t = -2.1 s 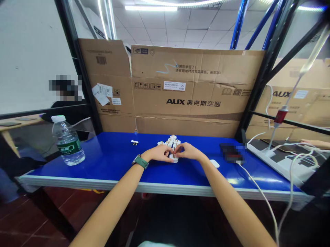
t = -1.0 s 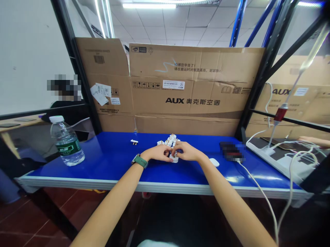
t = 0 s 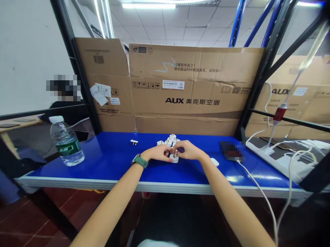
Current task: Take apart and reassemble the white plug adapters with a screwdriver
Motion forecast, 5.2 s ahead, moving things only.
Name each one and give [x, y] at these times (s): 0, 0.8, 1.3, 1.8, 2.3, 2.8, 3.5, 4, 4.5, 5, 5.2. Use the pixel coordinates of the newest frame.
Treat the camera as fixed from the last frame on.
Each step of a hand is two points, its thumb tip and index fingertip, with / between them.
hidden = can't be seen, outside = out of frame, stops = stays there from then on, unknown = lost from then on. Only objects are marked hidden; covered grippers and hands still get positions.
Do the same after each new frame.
right hand: [178, 154]/[173, 155] [180, 154]/[174, 156] [177, 157]/[175, 157] [177, 157]/[175, 156] [176, 158]/[175, 157] [186, 132]/[186, 136] [181, 135]/[182, 139] [175, 139]/[176, 136] [177, 138]/[173, 133] [172, 143]/[172, 137] [171, 142]/[172, 137]

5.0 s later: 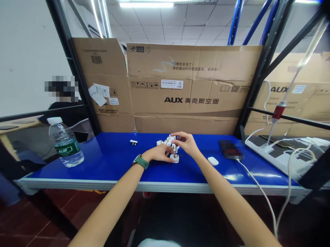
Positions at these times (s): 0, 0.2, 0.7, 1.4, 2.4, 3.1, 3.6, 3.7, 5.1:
white plug adapter: [175, 159] [175, 159] [170, 149] stops
white plug adapter body with pins: [134, 143] [134, 143] [134, 143] hidden [161, 136] [168, 141] [169, 141] stops
white plug cover: [213, 161] [213, 161] [213, 161] [213, 161] [189, 147] [178, 137] [177, 142] [177, 141] [173, 140]
small red-handled screwdriver: [176, 145] [176, 145] [189, 135] hidden hidden hidden hidden hidden hidden
left hand: [175, 164]/[173, 157] [175, 163]/[173, 157] [174, 153]/[168, 147] [141, 142]/[137, 141] [165, 140]/[164, 132] [172, 147]/[170, 135] [173, 150]/[172, 136] [172, 147]/[172, 135] [171, 141]/[174, 135]
right hand: [171, 142]/[171, 137] [171, 141]/[171, 136] [186, 130]/[184, 133] [191, 141]/[193, 143] [188, 151]/[188, 145] [179, 141]/[177, 131] [183, 144]/[173, 141] [182, 144]/[172, 141] [173, 146]/[168, 137]

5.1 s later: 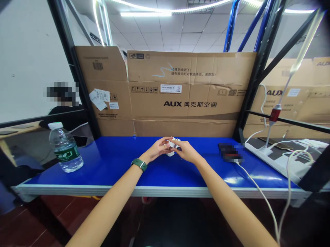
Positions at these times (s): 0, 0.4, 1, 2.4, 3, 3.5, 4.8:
white plug adapter body with pins: [171, 145] [172, 144] [170, 163] [173, 160] stops
white plug cover: [173, 144] [173, 142] [170, 167] [174, 162] stops
left hand: [170, 145]/[174, 139] [173, 146]/[172, 143] [175, 158]/[173, 158] [173, 163]/[174, 158] [174, 164]/[177, 158] stops
right hand: [173, 150]/[167, 140] [175, 146]/[171, 144] [179, 154]/[181, 154] [176, 158]/[173, 158] [185, 134]/[186, 140] [182, 136]/[185, 142] [185, 136]/[187, 142]

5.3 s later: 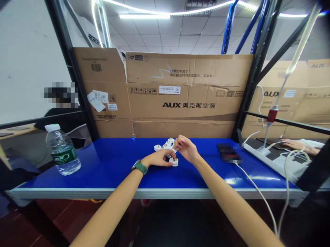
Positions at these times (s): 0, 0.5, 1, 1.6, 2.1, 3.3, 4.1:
left hand: [174, 166]/[175, 160] [174, 166]/[176, 160] [174, 166]/[176, 159] [174, 166]/[176, 159] [174, 166]/[176, 160] [174, 155]/[173, 154] [149, 147]/[149, 143]
right hand: [181, 140]/[183, 145] [172, 146]/[173, 140] [174, 142]/[174, 137] [177, 141]/[172, 135] [174, 143]/[172, 140] [182, 145]/[183, 142] [186, 147]/[189, 142]

